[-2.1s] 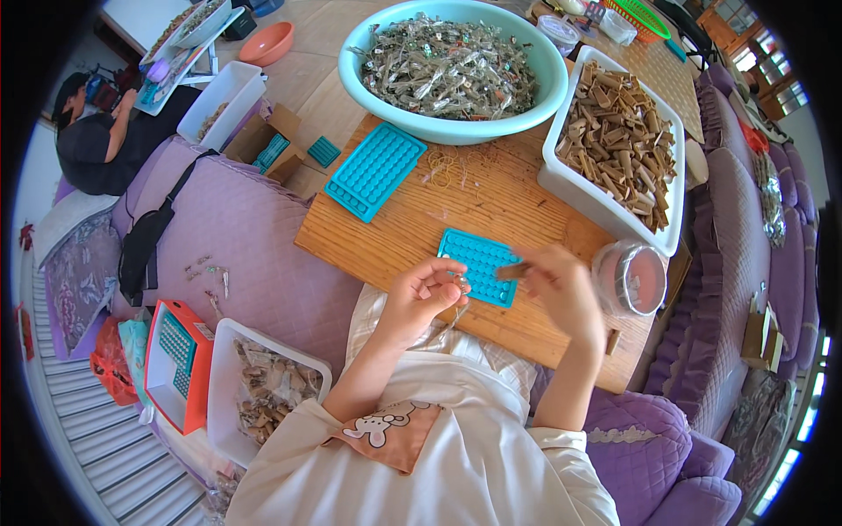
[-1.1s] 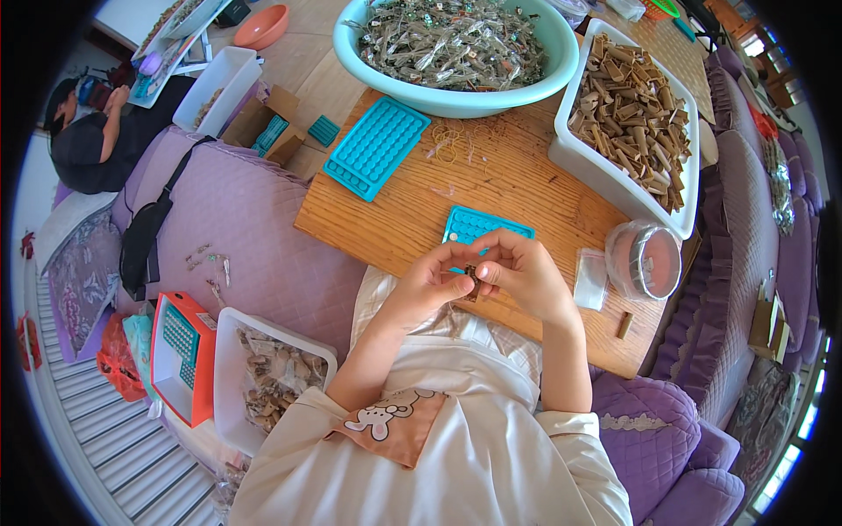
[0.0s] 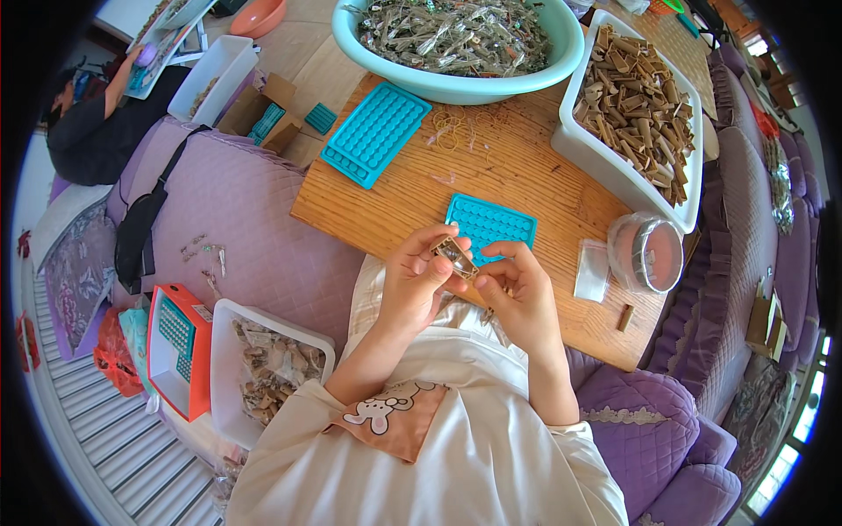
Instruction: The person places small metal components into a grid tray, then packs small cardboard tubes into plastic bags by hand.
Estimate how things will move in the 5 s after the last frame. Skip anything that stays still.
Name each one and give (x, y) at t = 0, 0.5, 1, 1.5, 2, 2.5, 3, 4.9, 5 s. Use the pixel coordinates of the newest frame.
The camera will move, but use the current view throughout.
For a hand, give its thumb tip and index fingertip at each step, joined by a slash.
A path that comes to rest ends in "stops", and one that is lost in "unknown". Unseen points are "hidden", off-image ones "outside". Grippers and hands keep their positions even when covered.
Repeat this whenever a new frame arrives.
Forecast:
brown tube half shell: (454, 258) (452, 257) (450, 267) (446, 267) (455, 266) (418, 261) (420, 258) (428, 267) (430, 269)
left hand: (445, 265)/(451, 231) (436, 252)/(447, 226) (436, 266)/(443, 233) (432, 265)/(441, 230) (462, 275)/(458, 248) (409, 255)/(415, 238) (412, 249)/(420, 236) (427, 261)/(434, 243) (433, 265)/(439, 245)
right hand: (479, 279)/(487, 255) (473, 282)/(477, 257) (472, 290)/(473, 259) (475, 281)/(471, 251) (465, 276)/(467, 260) (443, 268)/(448, 254) (460, 230)/(458, 218) (454, 246)/(452, 225) (444, 261)/(445, 252)

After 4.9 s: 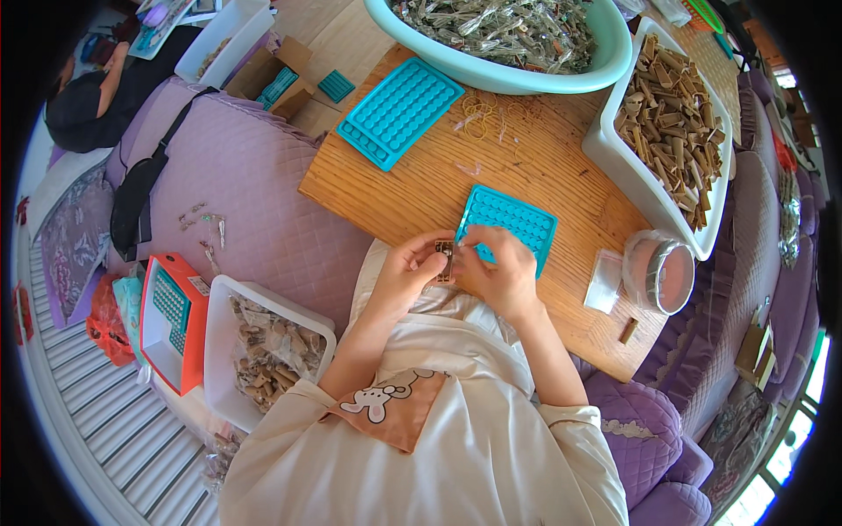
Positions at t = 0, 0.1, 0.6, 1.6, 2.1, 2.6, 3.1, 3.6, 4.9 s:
brown tube half shell: (443, 262) (447, 265) (436, 261) (444, 263) (464, 274) (471, 277) (489, 273) (501, 275) (518, 231)
left hand: (444, 255)/(452, 236) (450, 260)/(458, 240) (436, 251)/(446, 238) (446, 256)/(454, 238) (467, 272)/(475, 255) (474, 267)/(483, 254) (488, 280)/(498, 263) (508, 277)/(516, 263) (512, 212)/(520, 190)
right hand: (475, 243)/(477, 222) (462, 258)/(466, 251) (474, 247)/(476, 235) (472, 249)/(477, 238) (480, 267)/(482, 262) (489, 269)/(494, 263) (504, 275)/(501, 256) (520, 277)/(519, 252) (630, 221)/(626, 194)

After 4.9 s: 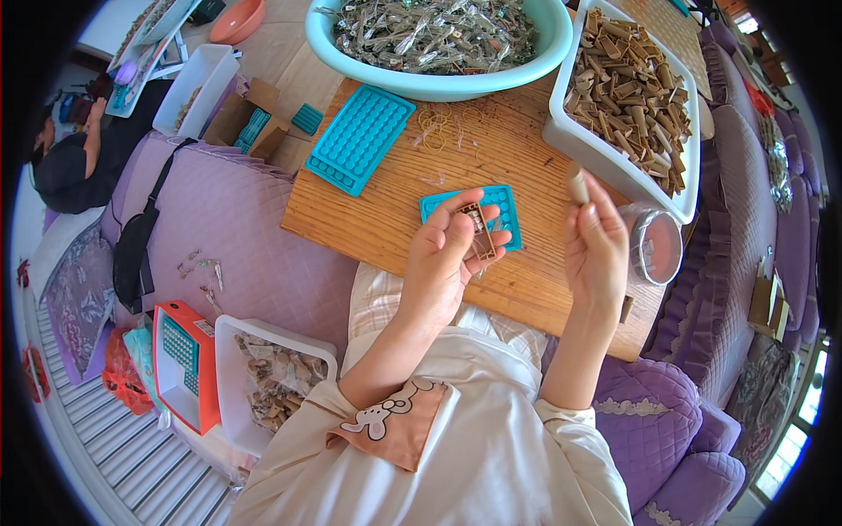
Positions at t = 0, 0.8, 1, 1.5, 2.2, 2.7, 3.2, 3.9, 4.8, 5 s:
brown tube half shell: (478, 231) (499, 245) (494, 247) (502, 293) (516, 272) (501, 253) (503, 259) (523, 278) stops
brown tube half shell cover: (578, 187) (512, 250) (504, 253) hidden hidden hidden hidden hidden hidden hidden
clear stem with metal component: (483, 268) (485, 212) (479, 212) (499, 250) hidden hidden (501, 327) (503, 342) hidden hidden
left hand: (466, 215)/(475, 193) (500, 268)/(500, 219) (508, 279)/(499, 220) (496, 325)/(522, 276) (506, 265)/(535, 255) (472, 229)/(512, 227) (477, 232)/(515, 235) (504, 251)/(540, 261) (510, 255)/(535, 264) (512, 249)/(537, 255)
right hand: (592, 200)/(585, 174) (513, 267)/(517, 243) (496, 267)/(508, 250) (473, 309)/(490, 286) (507, 303)/(496, 294) (648, 245)/(645, 233) (646, 237)/(644, 230) (577, 276)/(583, 268) (542, 269)/(544, 262) (549, 258)/(549, 247)

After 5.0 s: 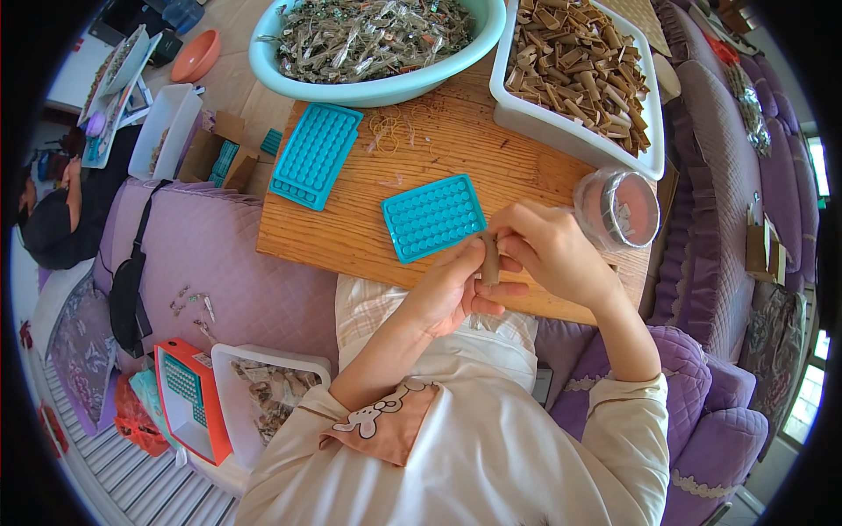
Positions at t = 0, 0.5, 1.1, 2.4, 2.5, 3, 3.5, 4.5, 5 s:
teal grid tray: (434, 218) (434, 218) (434, 218) (320, 139) (323, 142) (321, 153) stops
teal grid tray: (271, 141) (271, 141) (271, 141) (271, 141) (271, 141) (271, 141) (271, 141) (285, 163) (296, 174)
brown tube half shell: (489, 259) (508, 310) (504, 334) (566, 254) (562, 252) hidden hidden hidden hidden
clear stem with metal component: hidden (470, 262) (475, 279) (567, 214) (560, 208) hidden hidden hidden hidden
left hand: (473, 235)/(502, 238) (507, 341)/(504, 348) (531, 357)/(525, 306) (341, 171)/(302, 139) (349, 170)/(310, 136) (241, 168)/(227, 132) (265, 148)/(260, 150) (305, 166)/(299, 159) (309, 172)/(288, 172)
right hand: (511, 238)/(508, 226) (544, 311)/(483, 322) (522, 355)/(478, 320) (585, 238)/(569, 236) (582, 234)/(566, 232) (500, 202)/(500, 198) (478, 230)/(483, 224) (477, 222)/(488, 213) (455, 213)/(469, 202)

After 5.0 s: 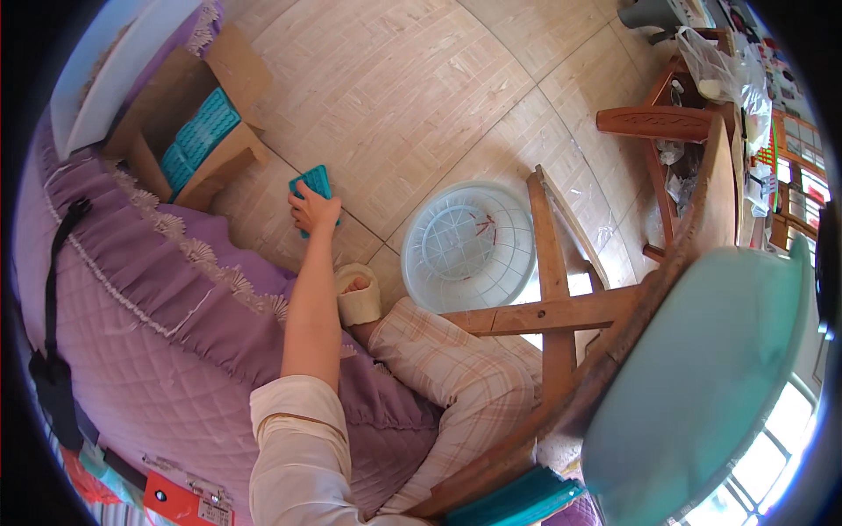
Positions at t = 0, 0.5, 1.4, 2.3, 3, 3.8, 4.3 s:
teal grid tray: (314, 197) (289, 194) (518, 483) (524, 509) stops
brown tube half shell: hidden hidden (556, 500) outside hidden hidden hidden
clear stem with metal component: hidden hidden (581, 492) outside outside hidden hidden
white bin of bagged tubes: outside outside outside outside outside outside (544, 457)
left hand: (333, 199)/(300, 181) (272, 183)/(273, 186) (523, 468)/(514, 439) outside outside outside outside
right hand: (540, 466)/(552, 455) (541, 476)/(547, 469) (549, 501)/(557, 498) outside outside (657, 497)/(660, 494) (654, 460)/(652, 453)

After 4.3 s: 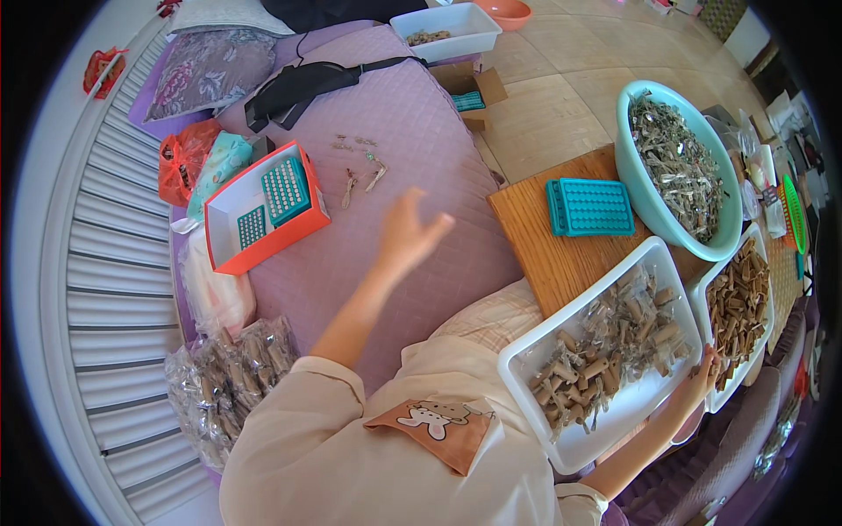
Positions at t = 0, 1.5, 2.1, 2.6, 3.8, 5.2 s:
white bin of bagged tubes: (601, 355) (603, 360) (605, 351) (608, 351) (634, 363) (612, 360)
bunch of small clear components: (360, 163) (349, 231) (362, 222) (303, 179) hidden (353, 154)
left hand: (443, 224)/(419, 201) (350, 232)/(344, 228) (361, 223)/(355, 219) (307, 192)/(304, 195) (229, 216)/(225, 211) (362, 162)/(341, 139)

